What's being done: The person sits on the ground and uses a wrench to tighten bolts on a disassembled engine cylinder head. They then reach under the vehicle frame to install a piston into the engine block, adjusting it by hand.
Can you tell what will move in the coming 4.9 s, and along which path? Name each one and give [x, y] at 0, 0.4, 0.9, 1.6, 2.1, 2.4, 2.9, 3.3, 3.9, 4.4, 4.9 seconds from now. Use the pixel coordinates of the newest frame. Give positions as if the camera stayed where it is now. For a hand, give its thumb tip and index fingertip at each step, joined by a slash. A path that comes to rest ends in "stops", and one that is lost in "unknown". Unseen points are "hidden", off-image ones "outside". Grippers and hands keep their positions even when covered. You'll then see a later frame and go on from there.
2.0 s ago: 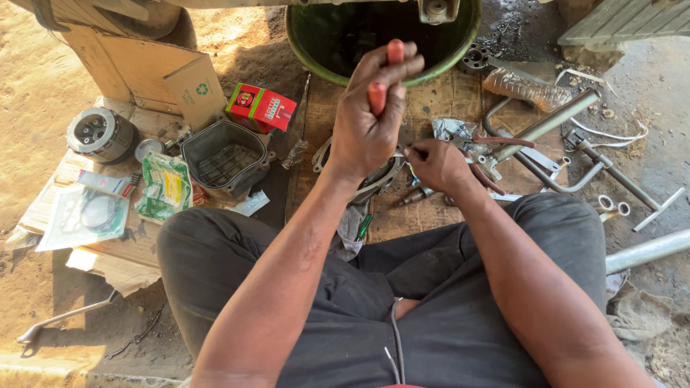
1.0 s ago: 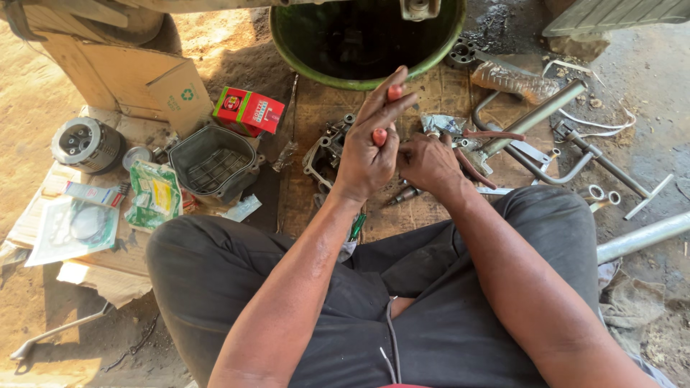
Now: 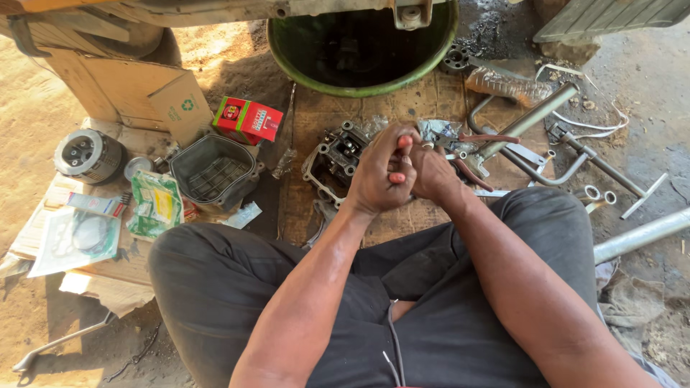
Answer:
red-handled combination pliers: [399, 161] [397, 156] [390, 157] [373, 256] stops
engine cylinder head: [339, 163] [339, 163] [339, 163] [349, 166] [356, 170] [356, 168] [349, 167] stops
left hand: [400, 164]/[415, 141] [401, 156]/[405, 141] [396, 160]/[405, 141] [348, 194]/[370, 124] [364, 184]/[365, 135] [366, 177]/[363, 130] [369, 186]/[362, 129] [370, 189]/[363, 128] [367, 187]/[364, 129] [368, 191]/[364, 128] [361, 192]/[366, 127]
right hand: [397, 161]/[403, 161] [394, 188]/[398, 160] [397, 185]/[398, 183] [381, 156]/[391, 159] [396, 168]/[399, 163] [394, 170]/[399, 171] [373, 170]/[372, 159] stops

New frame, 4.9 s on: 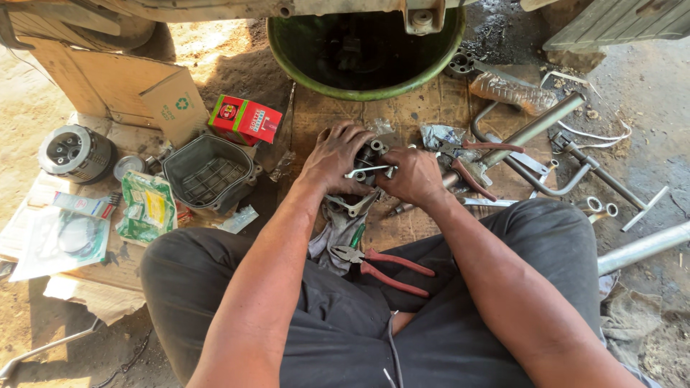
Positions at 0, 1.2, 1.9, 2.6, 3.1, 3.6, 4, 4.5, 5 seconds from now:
small silver combination wrench: [370, 168] [390, 162] [395, 159] [390, 175] [394, 156] [393, 154] [400, 155] [393, 159] [395, 161]
left hand: [366, 199]/[372, 132] [372, 193]/[367, 132] [373, 180]/[365, 130] [376, 179]/[362, 128] [374, 177]/[358, 130] [374, 176]/[357, 134] [374, 174]/[360, 130] [373, 172]/[358, 133] [377, 170]/[351, 125]
right hand: [382, 174]/[381, 168] [395, 156]/[400, 153] [404, 156]/[418, 152] [405, 176]/[418, 181] [405, 153]/[415, 154] [397, 150]/[408, 145] [414, 154]/[426, 147] [408, 155]/[423, 158] [408, 164]/[416, 172]

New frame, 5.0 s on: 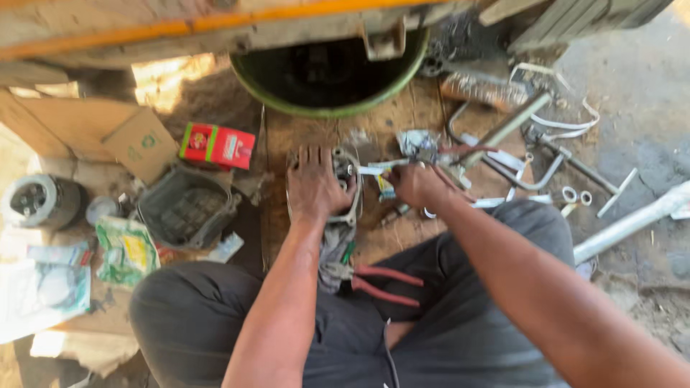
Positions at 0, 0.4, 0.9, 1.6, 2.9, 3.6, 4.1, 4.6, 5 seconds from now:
small silver combination wrench: [374, 171] [373, 171] [371, 169] [372, 177] [339, 161] [338, 161] [340, 159] [343, 158] [387, 191]
left hand: [357, 185]/[326, 142] [355, 178]/[325, 142] [356, 177]/[324, 144] [357, 180]/[326, 144] [354, 189]/[324, 139] [356, 189]/[325, 140] [355, 188]/[326, 140] [356, 188]/[328, 139] [335, 201]/[331, 142]
right hand: [387, 174]/[396, 180] [386, 172]/[386, 167] [384, 172]/[386, 166] [375, 177]/[388, 180] [356, 173]/[355, 163] [354, 171]/[355, 163] [353, 170]/[356, 164] [355, 167]/[354, 161] [367, 187]/[376, 201]

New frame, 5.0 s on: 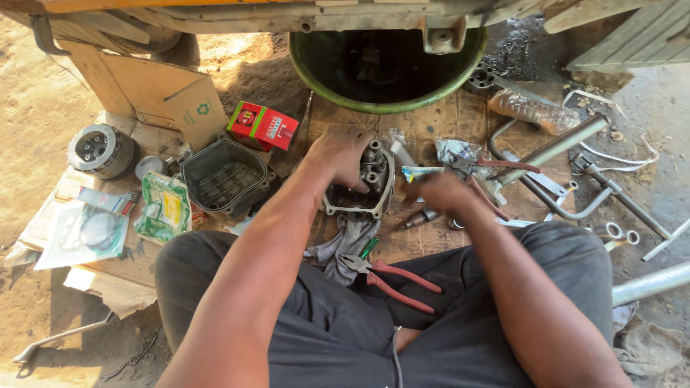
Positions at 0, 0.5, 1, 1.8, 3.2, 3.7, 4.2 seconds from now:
small silver combination wrench: [418, 192] hidden hidden [414, 254] stops
engine cylinder head: [360, 179] [353, 168] [354, 170] [353, 167] stops
metal feeler gauge: [401, 152] [420, 149] [409, 156] [374, 180] [366, 176] [373, 182] [374, 183]
left hand: [365, 195]/[369, 138] [357, 139]/[326, 150] [332, 158]/[319, 172] [355, 194]/[351, 165] [354, 193]/[350, 156] [356, 191]/[349, 140] [356, 194]/[349, 141]
right hand: [398, 186]/[404, 201] [412, 193]/[405, 171] [394, 177]/[401, 173] [372, 183]/[371, 177] [369, 174]/[381, 183] [369, 183]/[375, 178] [369, 185]/[375, 182]

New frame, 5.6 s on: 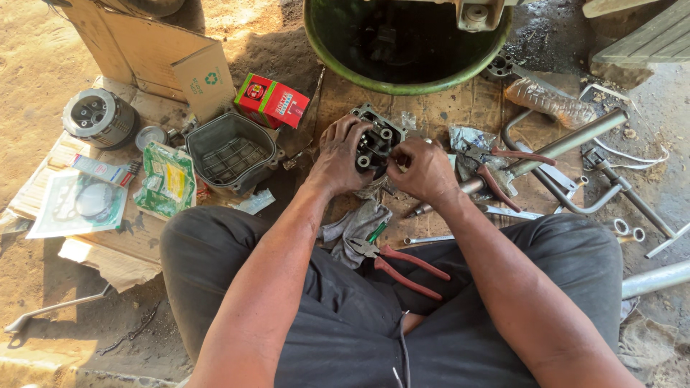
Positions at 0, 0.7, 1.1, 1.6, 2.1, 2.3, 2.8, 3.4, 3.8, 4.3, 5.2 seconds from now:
left hand: [372, 177]/[369, 123] [371, 179]/[369, 125] [371, 177]/[370, 123] [372, 179]/[370, 125] [371, 179]/[370, 125] [371, 177]/[371, 124] [371, 176]/[371, 123] [371, 176]/[372, 123] [381, 169]/[380, 136] [383, 164]/[386, 151] [389, 168]/[386, 148]

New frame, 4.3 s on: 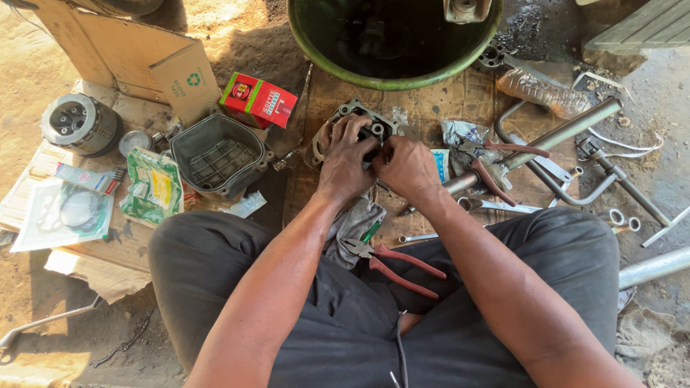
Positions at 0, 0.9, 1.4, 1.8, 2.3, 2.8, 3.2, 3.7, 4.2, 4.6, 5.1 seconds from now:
left hand: [375, 164]/[377, 150] [381, 168]/[377, 147] [369, 168]/[380, 154] [380, 165]/[377, 152] [376, 164]/[379, 156] [379, 164]/[379, 152] [380, 162]/[377, 153] [376, 170]/[375, 146] [367, 172]/[352, 112] stops

